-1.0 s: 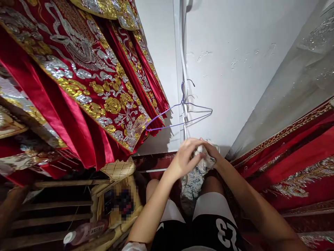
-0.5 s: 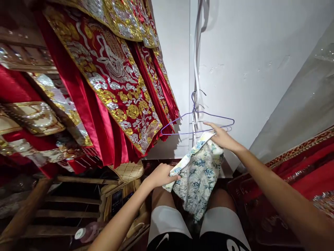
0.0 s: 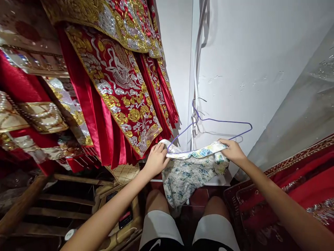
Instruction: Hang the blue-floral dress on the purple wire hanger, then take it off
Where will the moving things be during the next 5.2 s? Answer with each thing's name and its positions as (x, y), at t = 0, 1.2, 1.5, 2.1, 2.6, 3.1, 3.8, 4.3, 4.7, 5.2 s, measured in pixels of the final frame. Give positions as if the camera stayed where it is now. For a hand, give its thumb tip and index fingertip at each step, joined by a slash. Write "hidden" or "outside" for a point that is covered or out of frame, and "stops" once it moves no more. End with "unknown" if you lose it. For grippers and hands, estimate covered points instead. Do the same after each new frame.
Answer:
blue-floral white dress: (192, 173) (193, 168) (199, 165) (196, 162) (194, 160) (198, 155) (176, 187) (198, 179) (197, 157) (191, 163)
purple wire hanger: (205, 131) (204, 127) (204, 124) (200, 122) (196, 121) (175, 138) (158, 167) (196, 152) (209, 112) (195, 129)
left hand: (168, 156)/(167, 154) (174, 134)/(176, 136) (176, 134)/(172, 138) unknown
right hand: (221, 148)/(215, 148) (222, 150)/(220, 134) (236, 136)/(235, 125) unknown

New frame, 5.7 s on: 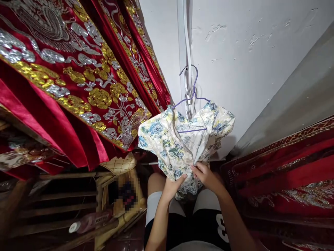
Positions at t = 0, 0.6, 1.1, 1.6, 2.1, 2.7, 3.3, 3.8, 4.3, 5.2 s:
blue-floral white dress: (187, 145) (193, 138) (196, 140) (202, 145) (190, 133) (194, 152) (186, 176) (187, 162) (194, 153) (195, 151)
purple wire hanger: (192, 112) (192, 112) (192, 112) (192, 112) (192, 112) (192, 112) (192, 112) (192, 112) (207, 109) (196, 105)
left hand: (186, 174)/(182, 165) (191, 173)/(192, 171) (201, 179)/(200, 186) (196, 133)/(198, 125) (138, 118)/(139, 117) (173, 144)/(175, 145) (182, 155)/(183, 150) (158, 172)/(158, 174) (164, 145)/(167, 148) (166, 121)/(167, 117)
right hand: (190, 165)/(195, 174) (189, 169)/(188, 176) (209, 118)/(205, 123) (207, 121)/(205, 129) (202, 144)/(204, 153) (199, 168)/(202, 178) (186, 161)/(186, 161) (200, 117)/(195, 115) (216, 129)/(211, 125) (228, 113)/(229, 103)

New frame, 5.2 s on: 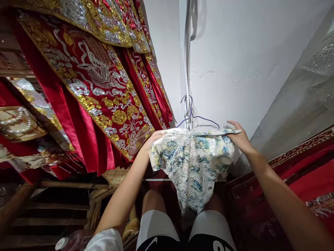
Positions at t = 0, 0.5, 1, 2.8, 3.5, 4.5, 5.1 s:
blue-floral white dress: (192, 166) (191, 164) (191, 162) (181, 160) (182, 158) (186, 154) (187, 158)
purple wire hanger: (194, 124) (194, 124) (193, 124) (186, 128) stops

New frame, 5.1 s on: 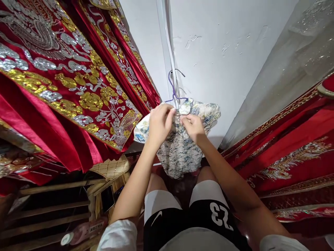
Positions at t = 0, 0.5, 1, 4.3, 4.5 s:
blue-floral white dress: (180, 139) (179, 137) (193, 157) (185, 133) (168, 172)
purple wire hanger: (175, 102) (175, 102) (175, 102) (152, 102) (142, 141)
left hand: (175, 109)/(175, 113) (144, 140)/(147, 137) (193, 153)/(197, 157) (144, 111)/(145, 113) (143, 114)/(141, 120)
right hand: (180, 117)/(181, 125) (189, 153)/(190, 160) (185, 142)/(181, 155) (213, 98)/(204, 99) (195, 188)/(173, 173)

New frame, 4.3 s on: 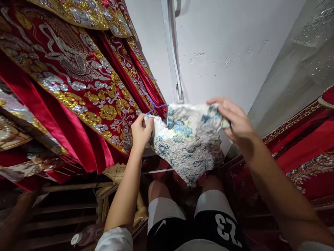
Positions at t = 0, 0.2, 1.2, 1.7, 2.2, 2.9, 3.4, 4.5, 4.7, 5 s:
blue-floral white dress: (189, 141) (171, 178) (170, 192) (200, 160) (191, 151) (186, 151) (182, 145) (195, 138) (193, 142) (186, 133)
purple wire hanger: (159, 112) (149, 147) (152, 177) (208, 117) (187, 122) (187, 118) stops
left hand: (152, 120)/(152, 122) (151, 122)/(149, 128) (174, 152)/(172, 137) (160, 136)/(172, 139) (176, 171)/(174, 165) (182, 174)/(179, 166) (182, 173)/(176, 167) (190, 145)/(190, 139) (189, 126)/(190, 125) (143, 121)/(145, 123)
right hand: (214, 110)/(206, 110) (196, 195)/(176, 179) (221, 153)/(222, 158) unknown

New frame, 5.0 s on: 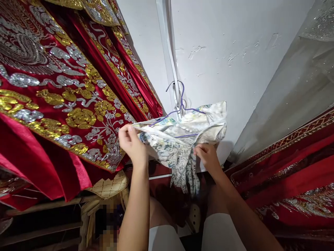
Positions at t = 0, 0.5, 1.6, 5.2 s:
blue-floral white dress: (185, 141) (193, 156) (186, 168) (168, 185)
purple wire hanger: (182, 120) (182, 120) (182, 120) (160, 149)
left hand: (132, 127)/(135, 129) (153, 155)/(153, 158) (161, 174)/(162, 172) unknown
right hand: (195, 147)/(198, 156) (200, 177)/(202, 187) (190, 137)/(184, 126) (193, 249)/(170, 228)

